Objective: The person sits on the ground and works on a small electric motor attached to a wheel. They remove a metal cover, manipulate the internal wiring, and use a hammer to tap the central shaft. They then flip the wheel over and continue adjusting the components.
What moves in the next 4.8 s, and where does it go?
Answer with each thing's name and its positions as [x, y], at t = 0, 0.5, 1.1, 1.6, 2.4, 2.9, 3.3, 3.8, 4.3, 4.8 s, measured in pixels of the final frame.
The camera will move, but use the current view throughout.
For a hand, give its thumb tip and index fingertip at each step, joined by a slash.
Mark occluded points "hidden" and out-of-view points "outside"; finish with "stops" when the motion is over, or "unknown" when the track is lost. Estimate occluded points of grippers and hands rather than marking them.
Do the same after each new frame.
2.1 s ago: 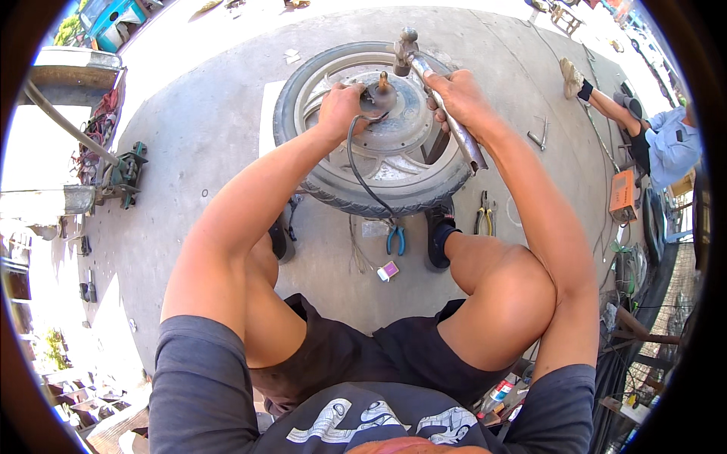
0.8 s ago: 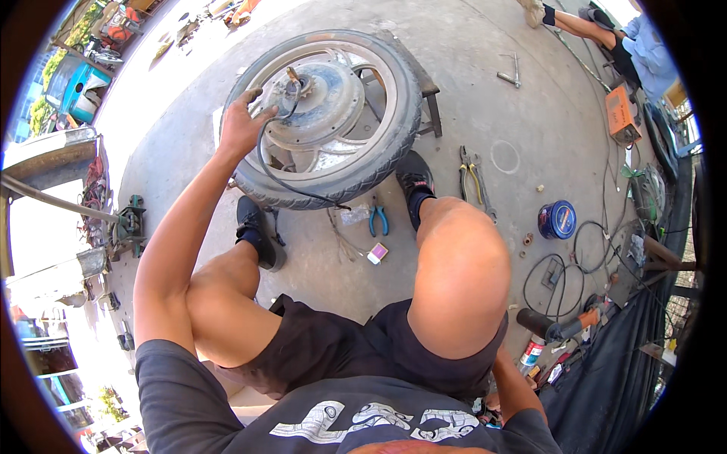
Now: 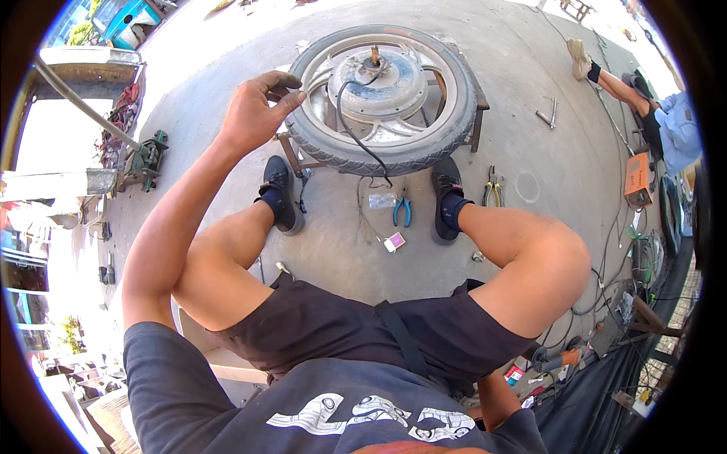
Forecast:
left hand: [300, 96]/[296, 82] [240, 177]/[237, 169] [262, 205]/[263, 200] [263, 209]/[264, 211] [261, 214]/[261, 214] [259, 213]/[259, 214] [256, 194]/[256, 198] [240, 215]/[238, 213] [229, 232]/[224, 226] [275, 206]/[269, 196]
right hand: [486, 325]/[486, 330] [587, 200]/[585, 205] [424, 189]/[425, 180] [379, 140]/[383, 136] [364, 132]/[365, 129] [405, 146]/[406, 145] [407, 164]/[410, 164] [423, 182]/[422, 186] [409, 206]/[412, 214] [377, 225]/[376, 228]

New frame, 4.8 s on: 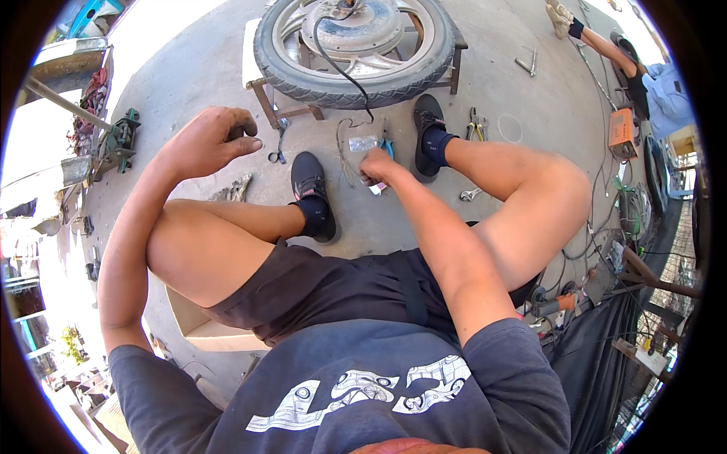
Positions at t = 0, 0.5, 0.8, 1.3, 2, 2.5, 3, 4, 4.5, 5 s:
left hand: [252, 144]/[245, 135] [263, 140]/[251, 118] [277, 115]/[265, 103] [297, 94]/[294, 92] [232, 32]/[238, 35] outside outside [286, 28]/[272, 38] [277, 21]/[263, 38] [277, 20]/[265, 36]
right hand: [360, 170]/[359, 172] [259, 123]/[255, 127] [271, 103]/[263, 108] [448, 26]/[448, 39] [493, 73]/[497, 84] [472, 62]/[474, 70] [431, 0]/[440, 18] [444, 17]/[453, 33] [407, 45]/[412, 46] [401, 50]/[403, 51]

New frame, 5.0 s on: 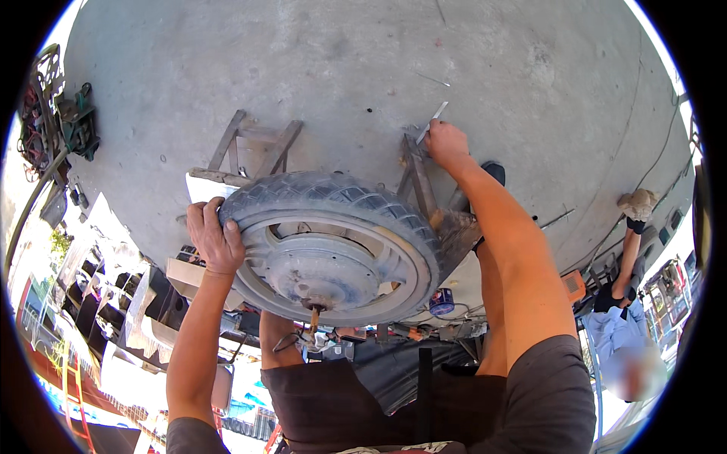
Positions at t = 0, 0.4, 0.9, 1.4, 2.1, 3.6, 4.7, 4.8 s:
left hand: [233, 218]/[219, 197] [234, 218]/[220, 197] [235, 220]/[220, 198] [238, 220]/[221, 199] [255, 224]/[230, 200] [259, 211]/[241, 196] [227, 179]/[217, 162] [224, 177]/[215, 160]
right hand: [429, 136]/[432, 134] [418, 128]/[417, 127] [408, 128]/[409, 126] [398, 118]/[397, 123] [284, 102]/[291, 97] [473, 250]/[469, 251] [469, 237]/[466, 234] [470, 237]/[467, 233]

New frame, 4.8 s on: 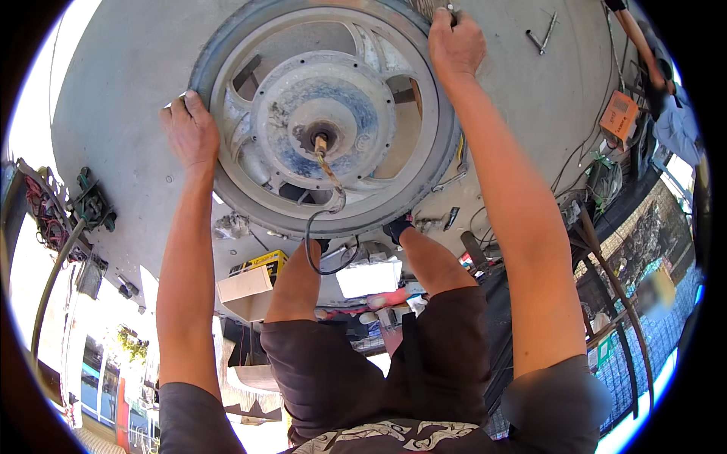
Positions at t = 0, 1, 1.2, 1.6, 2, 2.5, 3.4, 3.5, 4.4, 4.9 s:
handful of small metal screws: hidden hidden hidden hidden hidden hidden hidden hidden [308, 296] [361, 293]
left hand: [190, 94]/[185, 100] [128, 198]/[136, 176] [180, 259]/[186, 239] [236, 321]/[237, 310] [245, 312]/[242, 305] [237, 304]/[234, 295] [259, 314]/[250, 305] [262, 316]/[252, 307] [308, 307]/[324, 284] [355, 301]/[379, 298]
right hand: [439, 7]/[444, 21] [507, 65]/[499, 74] [479, 136]/[475, 141] [444, 144]/[449, 146] [440, 139]/[448, 144] [440, 141]/[447, 142] [435, 154]/[442, 151] [435, 153]/[443, 152] [462, 241]/[464, 232] [351, 311]/[355, 295]

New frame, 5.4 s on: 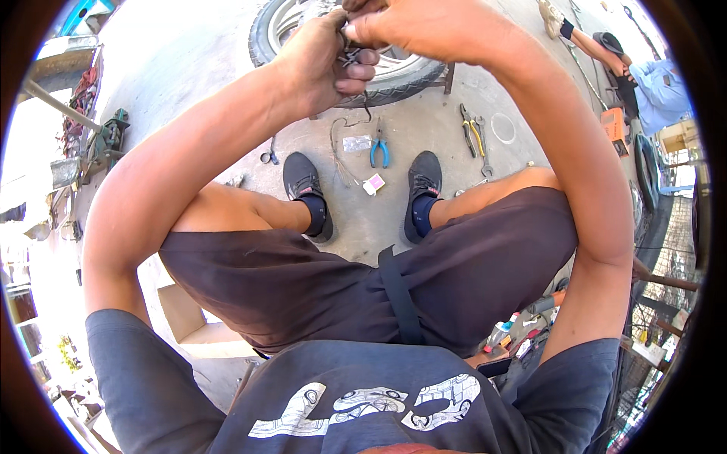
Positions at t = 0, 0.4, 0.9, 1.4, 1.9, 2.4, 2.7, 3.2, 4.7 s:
handful of small metal screws: [349, 52] [347, 58] hidden hidden hidden hidden hidden [224, 87] hidden
left hand: [350, 14]/[364, 40] [362, 24]/[356, 51] [362, 35]/[344, 59] [392, 44]/[382, 63] [394, 38]/[390, 53] [356, 44]/[358, 53] [336, 48]/[339, 56] [238, 69]/[251, 66] [276, 230]/[278, 239]
right hand: [352, 9]/[360, 1] [525, 55]/[520, 60] [499, 243]/[498, 242] [447, 286]/[448, 288] [450, 304]/[448, 304] [462, 321]/[457, 329] [456, 314]/[453, 321] [473, 237]/[474, 237] [446, 138]/[453, 131]

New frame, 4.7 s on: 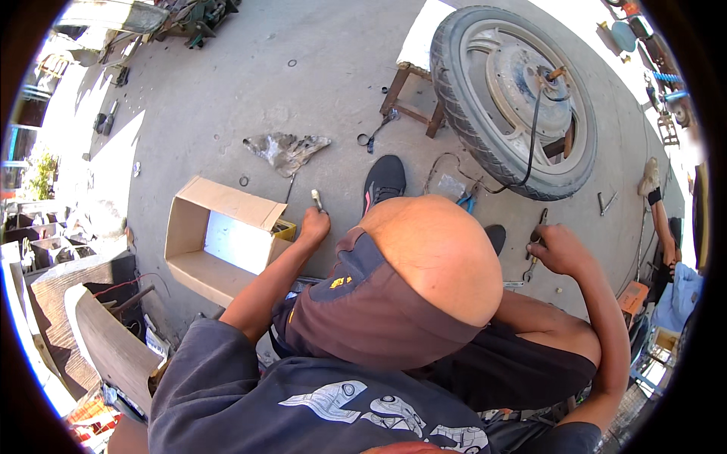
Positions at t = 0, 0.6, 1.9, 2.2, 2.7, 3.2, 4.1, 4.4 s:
cream-handled screwdriver: [318, 203] [316, 197] [618, 185] [617, 167] [585, 174] [614, 178] [648, 205] [647, 204]
handful of small metal screws: hidden hidden [573, 150] [566, 161] [570, 184] [573, 175] [573, 183] [573, 184]
left hand: [326, 208]/[321, 216] [328, 208]/[318, 210] [604, 126]/[588, 162] [590, 111]/[587, 171] [597, 132]/[593, 189] [598, 168]/[592, 181] [600, 187]/[593, 191] [601, 191]/[593, 195]
right hand: [532, 249]/[539, 246] [534, 251]/[543, 248] [620, 174]/[606, 175] [607, 176]/[597, 171] [578, 189]/[578, 181] [599, 179]/[595, 171] [669, 201]/[645, 195] [668, 201]/[645, 196]

